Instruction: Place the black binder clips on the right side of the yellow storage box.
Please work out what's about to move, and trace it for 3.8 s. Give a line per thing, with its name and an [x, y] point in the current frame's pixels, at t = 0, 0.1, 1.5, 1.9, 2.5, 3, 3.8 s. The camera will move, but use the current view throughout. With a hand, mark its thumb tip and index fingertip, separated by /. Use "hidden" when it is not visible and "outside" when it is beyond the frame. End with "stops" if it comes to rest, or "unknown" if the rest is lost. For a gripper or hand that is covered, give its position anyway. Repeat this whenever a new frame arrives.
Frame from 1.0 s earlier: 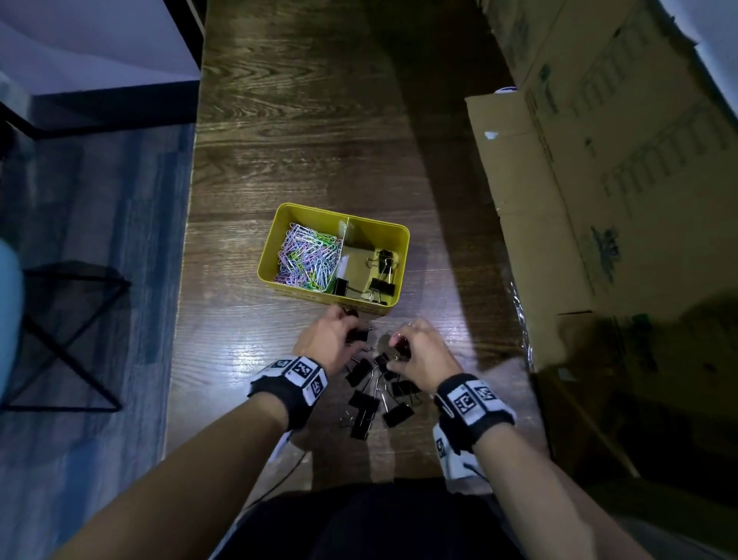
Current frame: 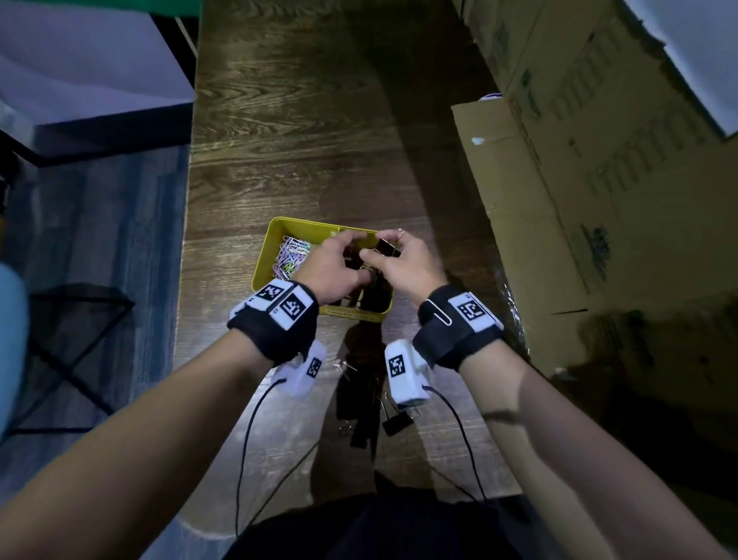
bunch of black binder clips: [362, 421] [362, 421] [362, 421] [365, 407] [325, 370] [376, 373] [339, 290]
bunch of black binder clips: [397, 423] [397, 423] [397, 423] [390, 409] [434, 366] [439, 333] [421, 279]
black binder clip: hidden hidden hidden hidden [367, 392] [389, 379] hidden
left hand: [372, 275]/[369, 241] [372, 280]/[371, 242] [362, 412]/[349, 402] [365, 423]/[356, 415] [328, 376]/[340, 345] [383, 402]/[376, 369] [339, 270]/[352, 259]
right hand: [361, 250]/[372, 237] [355, 257]/[374, 233] [419, 351]/[419, 367] [384, 433]/[403, 404] [430, 349]/[412, 360] [441, 317]/[419, 321] [422, 234]/[412, 257]

